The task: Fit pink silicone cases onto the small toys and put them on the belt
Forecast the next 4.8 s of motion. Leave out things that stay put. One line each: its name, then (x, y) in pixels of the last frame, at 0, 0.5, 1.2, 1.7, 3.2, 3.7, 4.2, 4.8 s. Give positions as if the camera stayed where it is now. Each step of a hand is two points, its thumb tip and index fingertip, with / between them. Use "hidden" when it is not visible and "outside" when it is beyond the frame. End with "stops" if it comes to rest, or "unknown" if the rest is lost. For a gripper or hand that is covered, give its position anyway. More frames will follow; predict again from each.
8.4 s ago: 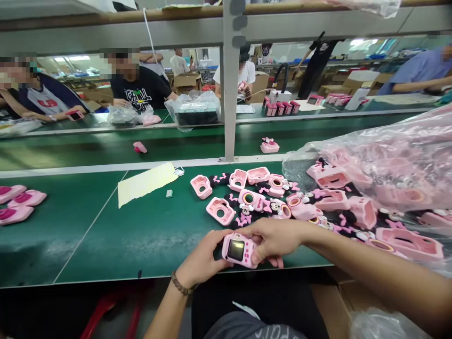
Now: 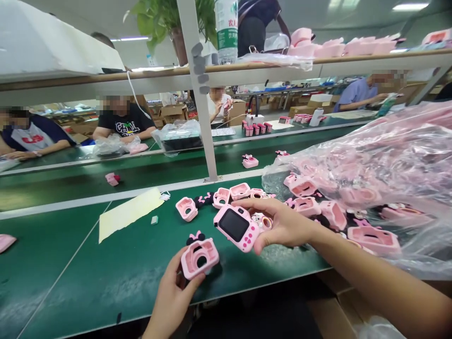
pink toy camera: (237, 227) (212, 227) (154, 255) (46, 272) (54, 267) (55, 265) outside outside
pink silicone case with mouse ears: (200, 258) (205, 266) (199, 269) (196, 265) hidden hidden hidden (160, 274)
left hand: (201, 271)/(191, 249) (201, 279)/(194, 253) (174, 268)/(156, 240) (74, 257)/(44, 275) (75, 256)/(43, 274) (67, 259)/(48, 271) (118, 259)/(93, 258) (168, 288)/(154, 267)
right hand: (253, 256)/(232, 206) (232, 253)/(217, 212) (179, 275)/(176, 234) unknown

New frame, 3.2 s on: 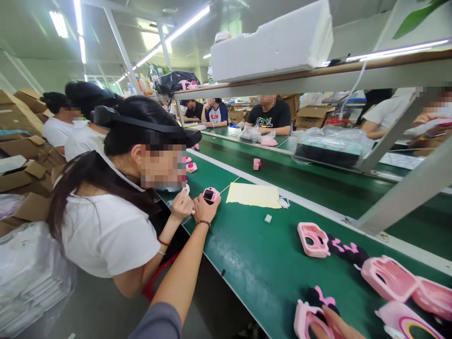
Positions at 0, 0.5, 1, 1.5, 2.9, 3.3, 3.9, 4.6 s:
pink toy camera: (210, 196) (209, 194) (223, 208) stops
pink silicone case with mouse ears: hidden hidden hidden (267, 273) (265, 262) (289, 284) (296, 297) (302, 290)
pink toy camera: (257, 164) (257, 164) (257, 164) (257, 164) (258, 185) (325, 272) (302, 296) (303, 293)
left hand: (219, 198)/(204, 195) (214, 196)/(205, 195) (245, 228)/(230, 211) (278, 303)/(265, 262) (269, 274)/(255, 258) (293, 312)/(283, 267) (295, 312)/(297, 272) (298, 311)/(297, 269)

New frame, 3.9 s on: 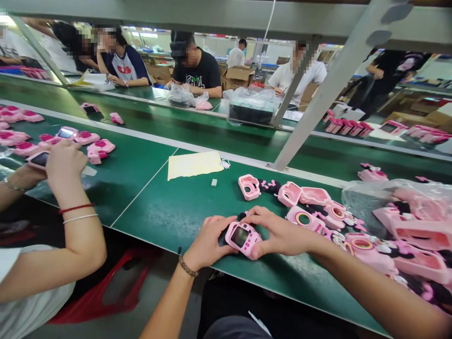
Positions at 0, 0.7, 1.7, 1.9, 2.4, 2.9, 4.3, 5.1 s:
pink silicone case with mouse ears: (240, 238) (236, 228) (237, 229) (235, 230) (233, 231) (237, 232) (310, 163) (320, 165)
pink toy camera: (243, 239) (238, 232) (241, 232) (239, 233) (235, 235) (239, 235) (311, 163) (320, 165)
pink silicone case with mouse ears: (249, 186) (249, 186) (249, 186) (249, 186) (249, 186) (249, 186) (249, 186) (233, 217)
left hand: (241, 250)/(239, 220) (242, 249)/(238, 219) (262, 254)/(253, 218) (258, 254)/(252, 218) (256, 256)/(253, 219) (258, 251)/(257, 221) (236, 221)/(230, 215) (231, 227)/(219, 201)
right hand: (253, 260)/(237, 226) (258, 243)/(252, 223) (266, 246)/(266, 235) (260, 250)/(265, 237) (267, 251)/(267, 243) (267, 247)/(274, 245) (307, 152)/(321, 156) (245, 221)/(229, 203)

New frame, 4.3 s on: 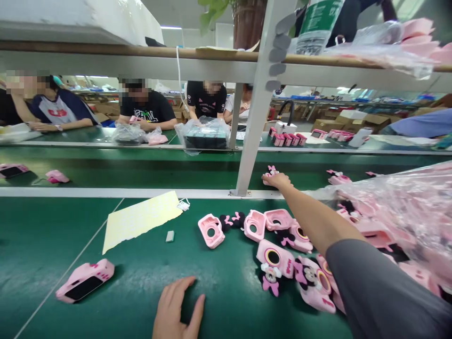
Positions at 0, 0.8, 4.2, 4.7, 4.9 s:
pink silicone case with mouse ears: (272, 178) (287, 179) stops
pink toy camera: (272, 179) (287, 179) stops
pink silicone case with mouse ears: (211, 231) (194, 290) hidden hidden hidden
left hand: (198, 296)/(194, 283) (189, 315)/(168, 280) unknown
right hand: (262, 176)/(274, 176) (207, 296)/(184, 274) unknown

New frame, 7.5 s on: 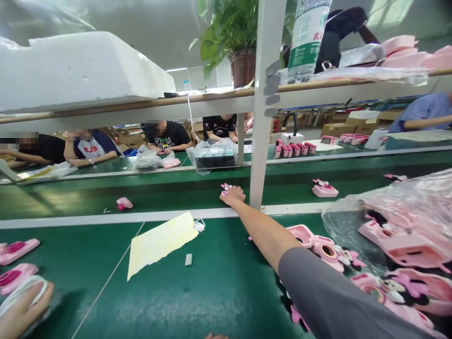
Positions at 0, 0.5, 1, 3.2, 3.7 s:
pink toy camera: (226, 195) (239, 196) stops
pink silicone case with mouse ears: (226, 194) (239, 196) stops
pink silicone case with mouse ears: (297, 276) (297, 276) (289, 290) hidden hidden
pink toy camera: (124, 203) (124, 203) (124, 203) (140, 203) (143, 203)
right hand: (223, 197)/(233, 188) (258, 252)/(256, 230) outside/(286, 285) (136, 201)/(144, 201) (146, 205)/(141, 201)

